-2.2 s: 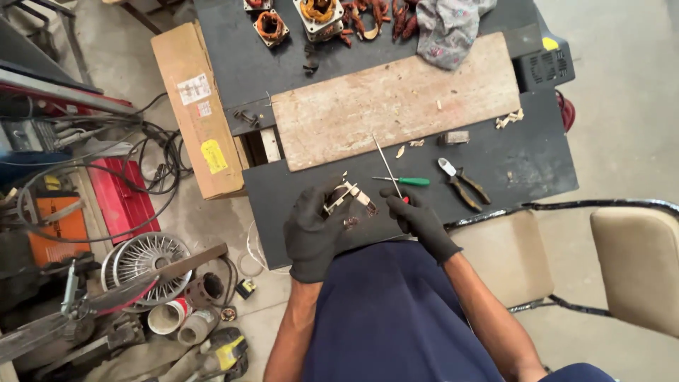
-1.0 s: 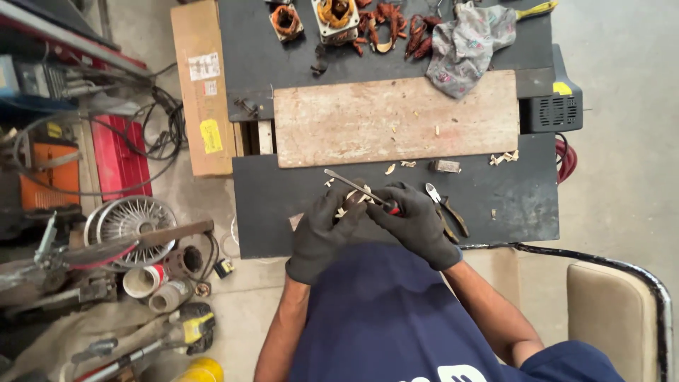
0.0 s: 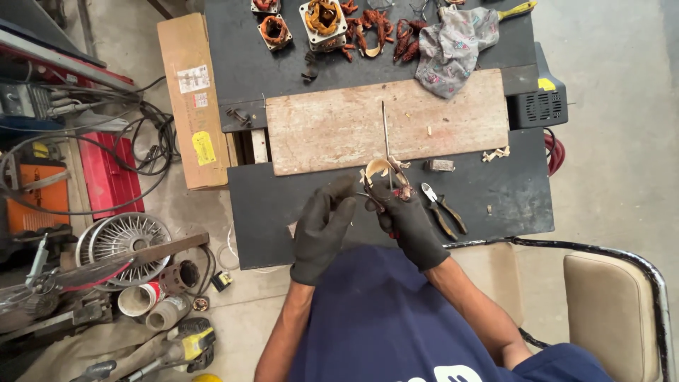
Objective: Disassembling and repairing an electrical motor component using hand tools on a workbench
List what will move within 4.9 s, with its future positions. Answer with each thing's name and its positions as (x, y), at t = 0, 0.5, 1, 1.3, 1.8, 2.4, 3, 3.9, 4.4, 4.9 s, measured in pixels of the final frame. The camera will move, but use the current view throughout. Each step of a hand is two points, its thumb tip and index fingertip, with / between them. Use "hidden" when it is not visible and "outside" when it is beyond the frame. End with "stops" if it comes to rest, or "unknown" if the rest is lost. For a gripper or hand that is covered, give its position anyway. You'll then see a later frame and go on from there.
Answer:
copper coil with cream plastic holder: (380, 174) (350, 183) (350, 191) (359, 172) (361, 172) (358, 175) (339, 176) (368, 236) (386, 285) (382, 280)
red-handled screwdriver: (389, 172) (385, 165) (381, 172) (399, 165) (407, 167) (422, 167) (366, 200) (360, 212) stops
left hand: (350, 200)/(347, 174) (336, 179)/(329, 181) (336, 183)/(329, 183) (352, 192)/(349, 162) (350, 187)/(364, 189) (339, 192)/(358, 203) (326, 193)/(341, 197) (357, 221)/(359, 244) (381, 294)/(349, 290) (385, 287)/(359, 287)
right hand: (370, 182)/(370, 189) (372, 189)/(371, 177) (370, 198)/(368, 179) (379, 183)/(376, 180) (387, 189)/(384, 182) (390, 187)/(395, 178) (374, 212)/(373, 203) (379, 236)/(374, 251) (395, 295)/(414, 295) (387, 293)/(407, 279)

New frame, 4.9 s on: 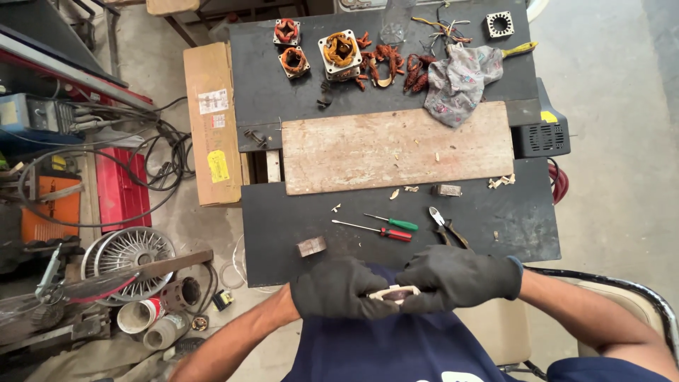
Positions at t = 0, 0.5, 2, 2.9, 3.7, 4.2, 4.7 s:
copper coil with cream plastic holder: (394, 295) (386, 265) (367, 230) (354, 214) (360, 202) (353, 201) (345, 204)
left hand: (397, 302)/(370, 302) (385, 274)/(364, 277) (366, 247)/(355, 240) (345, 218)/(332, 229) (371, 218)/(368, 221) (348, 216)/(342, 221) (342, 220)/(343, 232)
right hand: (398, 308)/(418, 296) (402, 272)/(392, 258) (393, 228)/(393, 248) (396, 220)/(397, 178) (363, 201)/(364, 197) (367, 198)/(363, 199) (352, 203)/(357, 195)

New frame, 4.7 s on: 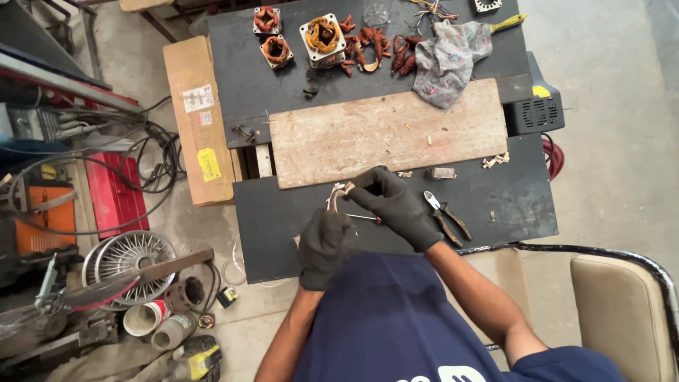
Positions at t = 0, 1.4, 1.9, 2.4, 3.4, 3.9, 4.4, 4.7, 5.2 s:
copper coil with cream plastic holder: (339, 194) (370, 241) (377, 243) (362, 206) (359, 219) (354, 212) (353, 199) (356, 219) (343, 238)
left hand: (337, 211)/(339, 223) (359, 267)/(374, 246) (368, 272)/(376, 254) (364, 238)/(355, 201) (364, 222)/(352, 223) (360, 203)/(345, 214) (363, 197)/(346, 207) (357, 213)/(347, 223) (345, 219)/(344, 228)
right hand: (346, 193)/(351, 184) (401, 209)/(395, 245) (385, 211)/(391, 241) (369, 202)/(377, 218) (365, 217)/(373, 236) (355, 223)/(362, 219) (352, 208)/(353, 198) (372, 225)/(369, 216) (374, 239)/(373, 236)

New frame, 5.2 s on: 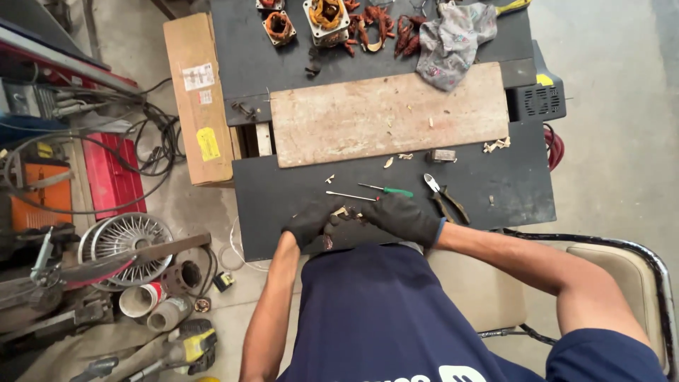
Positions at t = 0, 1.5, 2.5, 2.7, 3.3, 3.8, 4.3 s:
copper coil with cream plastic holder: (342, 214) (328, 189) (347, 181) (348, 172) (322, 160) (334, 188) (384, 197)
small cream plastic fragment: hidden hidden (364, 195) (364, 193) (399, 63) (320, 71) (320, 71)
left hand: (344, 195)/(343, 205) (337, 169)/(346, 162) (353, 184)/(351, 156) (351, 176)/(349, 153) (318, 167)/(308, 147) (319, 180)/(318, 152) (382, 227)/(388, 209)
right hand: (372, 215)/(371, 212) (403, 106)/(406, 96) (369, 197)/(366, 188) (368, 189)/(365, 186) (400, 125)/(398, 112) (369, 201)/(355, 195) (380, 203)/(376, 181)

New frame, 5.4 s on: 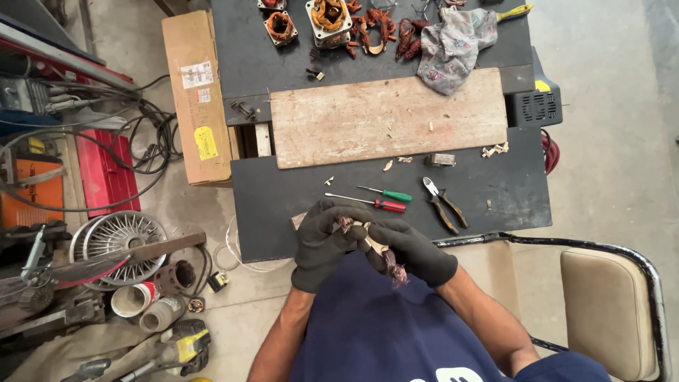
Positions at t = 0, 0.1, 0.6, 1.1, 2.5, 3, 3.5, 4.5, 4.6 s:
copper coil with cream plastic holder: (371, 243) (372, 242) (378, 242) (354, 223) (427, 178) (385, 185) (360, 223) (381, 214) (378, 208)
small cream plastic fragment: hidden hidden hidden hidden (383, 76) (418, 62) stops
left hand: (364, 231)/(365, 214) (357, 228)/(360, 212) (355, 232)/(346, 220) (362, 209)/(352, 224) (372, 113)/(364, 101) (390, 200)/(388, 169) (377, 234)/(360, 194) (376, 224)/(367, 223) (372, 217)/(362, 220)
right hand: (367, 229)/(365, 246) (366, 230)/(363, 246) (385, 231)/(365, 252) (366, 216)/(362, 216) (432, 177)/(424, 172) (400, 186)/(395, 181) (380, 219)/(377, 205) (386, 212)/(379, 206) (384, 205)/(378, 200)

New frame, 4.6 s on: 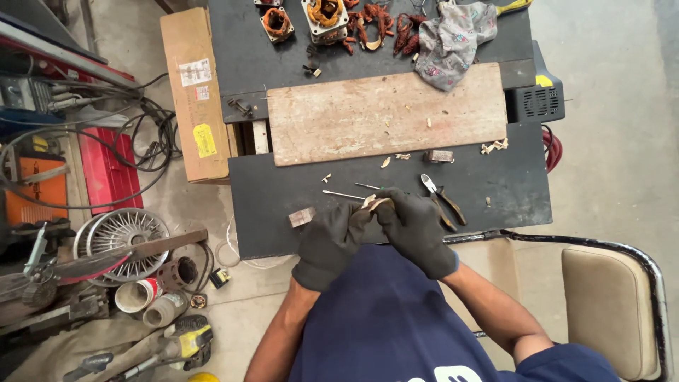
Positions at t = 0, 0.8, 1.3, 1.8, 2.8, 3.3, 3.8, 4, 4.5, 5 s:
copper coil with cream plastic holder: (372, 205) (359, 191) (351, 200) (359, 222) (374, 258) (371, 241) (367, 215) (366, 205) (368, 222) (365, 217)
left hand: (366, 213)/(357, 217) (361, 193)/(346, 206) (351, 203)/(341, 198) (353, 215)/(347, 218) (367, 262)/(366, 254) (363, 241)/(361, 235) (354, 188)/(346, 194) (361, 195)/(349, 190) (363, 234)/(370, 199) (357, 216)/(351, 215)
right hand: (377, 202)/(372, 196) (364, 193)/(357, 185) (364, 205)/(350, 192) (350, 231)/(348, 205) (381, 275)/(396, 267) (377, 251)/(386, 243) (359, 220)/(364, 212) (361, 211)/(363, 205) (372, 241)/(393, 230) (366, 231)/(367, 212)

